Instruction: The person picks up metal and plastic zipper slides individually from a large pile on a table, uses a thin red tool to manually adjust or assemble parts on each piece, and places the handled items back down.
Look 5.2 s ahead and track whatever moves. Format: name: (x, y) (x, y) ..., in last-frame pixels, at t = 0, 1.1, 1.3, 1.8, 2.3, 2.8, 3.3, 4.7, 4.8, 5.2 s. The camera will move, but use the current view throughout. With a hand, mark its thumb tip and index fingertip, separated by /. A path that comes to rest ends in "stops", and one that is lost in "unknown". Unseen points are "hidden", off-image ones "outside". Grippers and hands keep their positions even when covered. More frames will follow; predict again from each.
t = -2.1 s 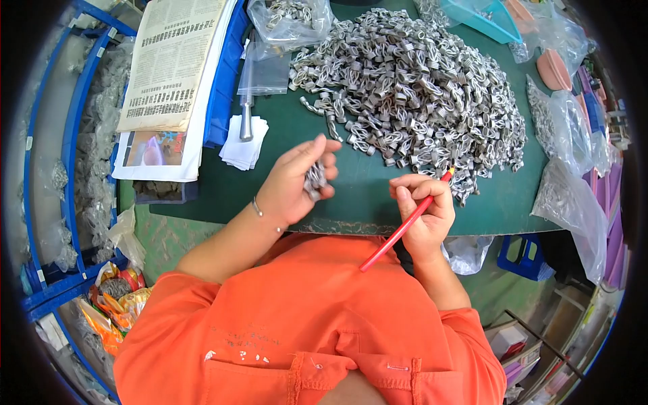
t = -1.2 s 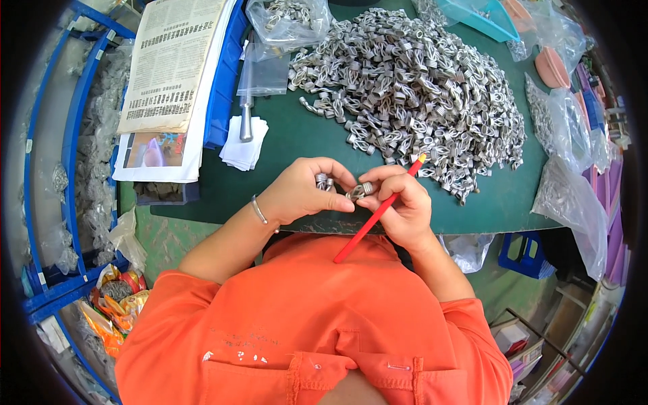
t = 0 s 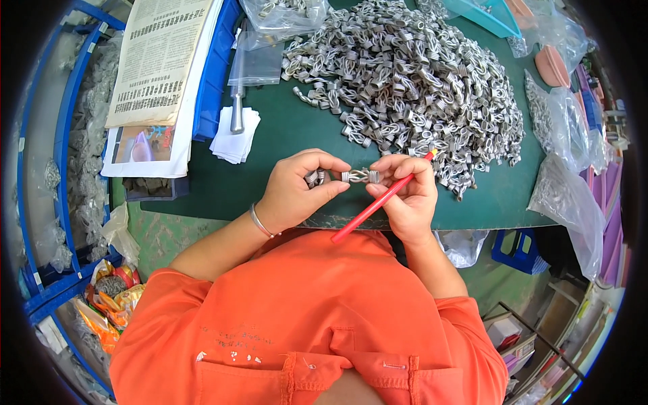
red pencil with yellow tip: (385, 196) (398, 177) (412, 206) (392, 204) (390, 206) (387, 215) (594, 129) (392, 208) (394, 205) (393, 217)
handful of silver metal pieces: (316, 179) (319, 188) (327, 185) (326, 186) (323, 192) (325, 193) (309, 187) (331, 191) (328, 189) (327, 203)
left hand: (342, 186)/(342, 172) (344, 177)/(347, 162) (354, 183)/(357, 166) (355, 194)/(356, 176) (347, 183)/(355, 171) (347, 180)/(358, 166) (327, 171)/(330, 165) (357, 192)/(363, 176) (353, 192)/(359, 176) (348, 180)/(360, 181)
right hand: (370, 189)/(398, 172) (379, 153)/(398, 158) (389, 178)/(407, 176) (374, 188)/(396, 187) (365, 187)/(398, 188) (360, 197)/(387, 204) (597, 123)/(604, 138) (373, 189)/(392, 182) (374, 189)/(399, 183) (359, 200)/(398, 199)

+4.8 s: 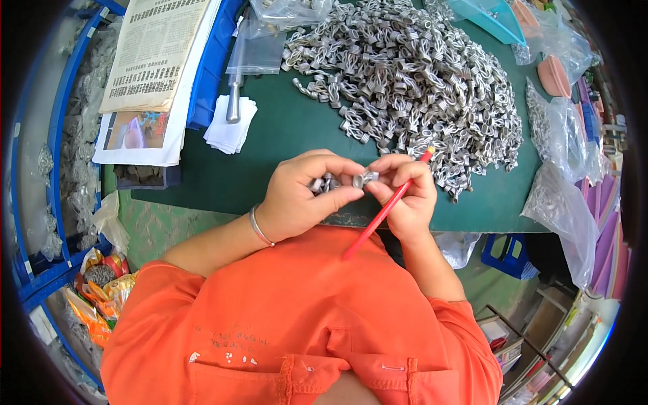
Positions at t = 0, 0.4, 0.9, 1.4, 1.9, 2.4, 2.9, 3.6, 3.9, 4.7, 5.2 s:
red pencil with yellow tip: (390, 204) (389, 215) (424, 158) (419, 190) (399, 206) (336, 200) (408, 187) (493, 250) (484, 233) (408, 217) (414, 226)
handful of silver metal pieces: (324, 184) (322, 198) (319, 198) (321, 183) (327, 182) hidden hidden hidden hidden hidden hidden
silver metal piece: hidden hidden hidden (388, 143) (367, 178) hidden hidden hidden hidden hidden hidden
left hand: (350, 189)/(356, 172) (344, 176)/(356, 177) (335, 164)/(336, 167) (350, 172)/(350, 158) (357, 194)/(363, 178) (325, 133)/(361, 143) (383, 132)/(424, 150) (395, 180)/(404, 169) (403, 169)/(408, 164) (374, 210)/(382, 191) (377, 189)/(382, 188)
right hand: (371, 186)/(397, 181) (356, 197)/(396, 198) (405, 147)/(430, 141) (405, 152)/(423, 161) (378, 182)/(403, 177) (319, 188)/(332, 176) (391, 147)/(413, 147) (497, 235)/(498, 239) (492, 207)/(496, 210) (391, 204)/(414, 201) (390, 210)/(420, 212)

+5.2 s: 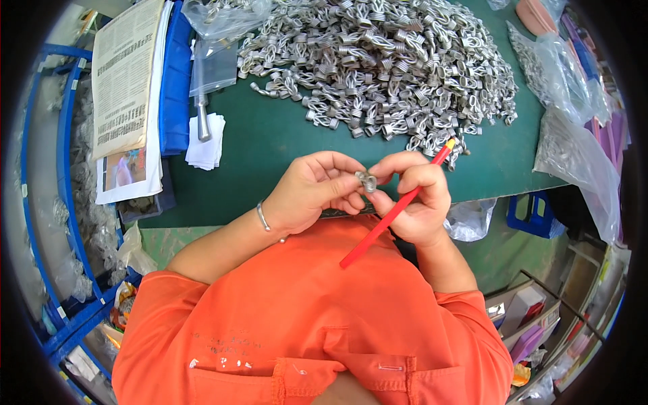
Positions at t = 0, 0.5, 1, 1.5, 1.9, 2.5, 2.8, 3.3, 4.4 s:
red pencil with yellow tip: (398, 206) (375, 196) (397, 205) (409, 211) (556, 103) (476, 176) (421, 170) (425, 199) (406, 209)
silver metal piece: (367, 181) (349, 180) (374, 180) (387, 186) hidden hidden hidden hidden hidden
silver metal piece: hidden hidden hidden hidden hidden hidden (407, 148) (375, 172) (371, 179)
left hand: (353, 173)/(361, 171) (349, 148)/(365, 145) (365, 160)/(386, 170) (380, 177)/(397, 173) (356, 176)/(370, 176) (349, 179)/(357, 180) (352, 176)/(361, 180) (364, 190)/(363, 163) (354, 183)/(360, 171)
right hand: (369, 193)/(400, 189) (358, 188)/(369, 188) (371, 184)/(402, 187) (385, 187)/(415, 193) (559, 81)/(570, 99) (464, 150)/(480, 146) (412, 158)/(418, 153) (400, 159)/(416, 161) (374, 194)/(416, 181)

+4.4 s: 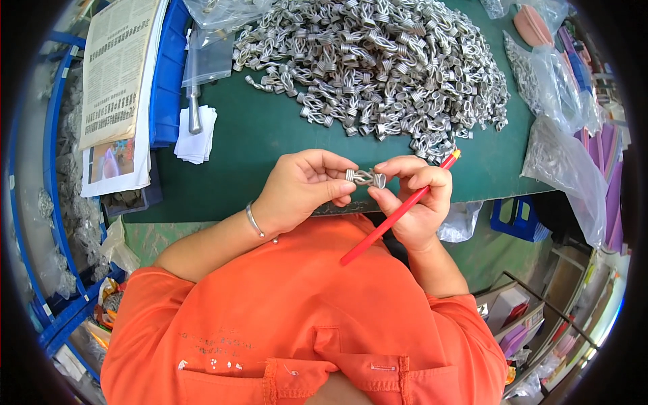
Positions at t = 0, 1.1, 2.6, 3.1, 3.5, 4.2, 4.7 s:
red pencil with yellow tip: (400, 210) (403, 145) (391, 199) (419, 176) (405, 175) (394, 195) (392, 200)
silver metal piece: (366, 178) (342, 154) (308, 177) hidden hidden hidden hidden
silver metal piece: hidden hidden (380, 152) (380, 152) (378, 152) (366, 171) hidden
handful of silver metal pieces: hidden hidden hidden (309, 168) (311, 163) (319, 175) (321, 177)
left hand: (348, 182)/(354, 169) (333, 154)/(340, 155) (347, 178)/(352, 158) (326, 144)/(339, 149) (346, 171)/(342, 164) (350, 183)/(354, 162) (331, 154)/(343, 153)
right hand: (369, 194)/(412, 182) (391, 142)/(413, 138) (368, 185)/(398, 178) (406, 153)/(423, 159) (392, 163)/(407, 163) (373, 182)/(402, 174) (367, 177)/(395, 177)

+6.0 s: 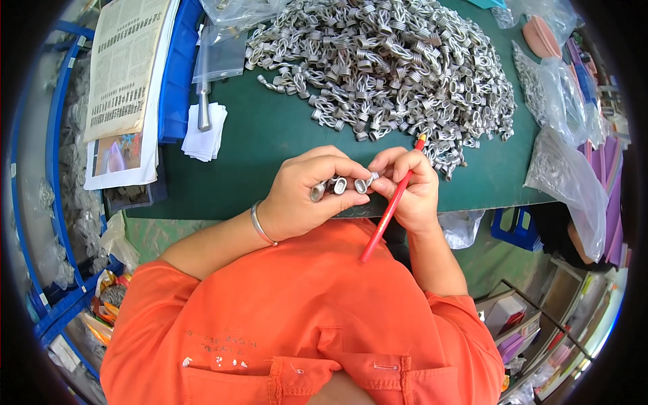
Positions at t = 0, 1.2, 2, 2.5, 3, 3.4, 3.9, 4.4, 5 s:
red pencil with yellow tip: (394, 199) (406, 201) (387, 206) (388, 152) (411, 196) (393, 201) (385, 205) (396, 204) (395, 134)
handful of silver metal pieces: (328, 187) (324, 171) (319, 182) (313, 179) (320, 170) (323, 188) (315, 181) (309, 174) (311, 175)
silver metal piece: hidden (372, 168) (361, 180) hidden hidden hidden hidden hidden hidden
silver metal piece: hidden hidden hidden hidden (362, 166) (363, 184) (357, 178) (363, 173) hidden
left hand: (358, 197)/(362, 177) (353, 182)/(353, 167) (348, 175)/(355, 171) (337, 160)/(336, 160) (351, 179)/(350, 163) (354, 194)/(357, 177) (344, 174)/(353, 168) (343, 182)/(340, 170) (328, 162)/(333, 155)
right hand: (377, 181)/(398, 175) (392, 168)/(408, 171) (357, 191)/(395, 189) (375, 143)/(396, 141) (386, 160)/(400, 162) (372, 186)/(391, 176) (360, 192)/(393, 180) (377, 185)/(406, 175) (386, 122)/(401, 123)

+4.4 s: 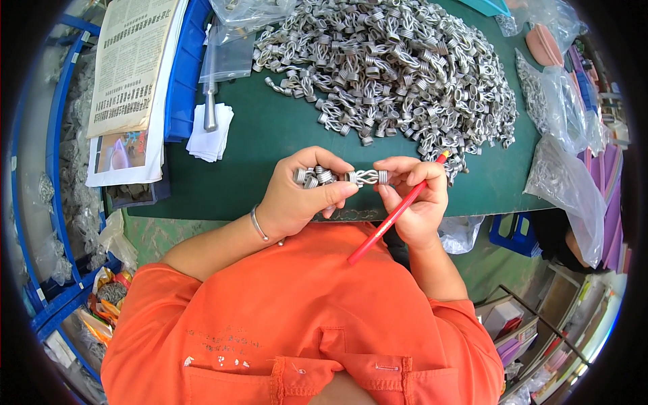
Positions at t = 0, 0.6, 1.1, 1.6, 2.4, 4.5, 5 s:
red pencil with yellow tip: (399, 209) (400, 140) (397, 196) (396, 198) (509, 154) (415, 217) (397, 236)
handful of silver metal pieces: (314, 177) (316, 178) (318, 167) (319, 181) (449, 152) hidden hidden
silver metal piece: hidden hidden hidden hidden hidden (369, 180) (370, 206)
left hand: (347, 186)/(345, 174) (333, 166)/(338, 159) (352, 179)/(350, 165) (356, 194)/(360, 175) (466, 193)/(472, 105) (347, 198)/(345, 170) (351, 212)/(357, 194)
right hand: (381, 190)/(410, 180) (391, 128)/(406, 129) (378, 173)/(400, 176) (377, 183)/(404, 173) (494, 130)/(477, 119) (398, 173)/(413, 172) (380, 219)/(416, 206)

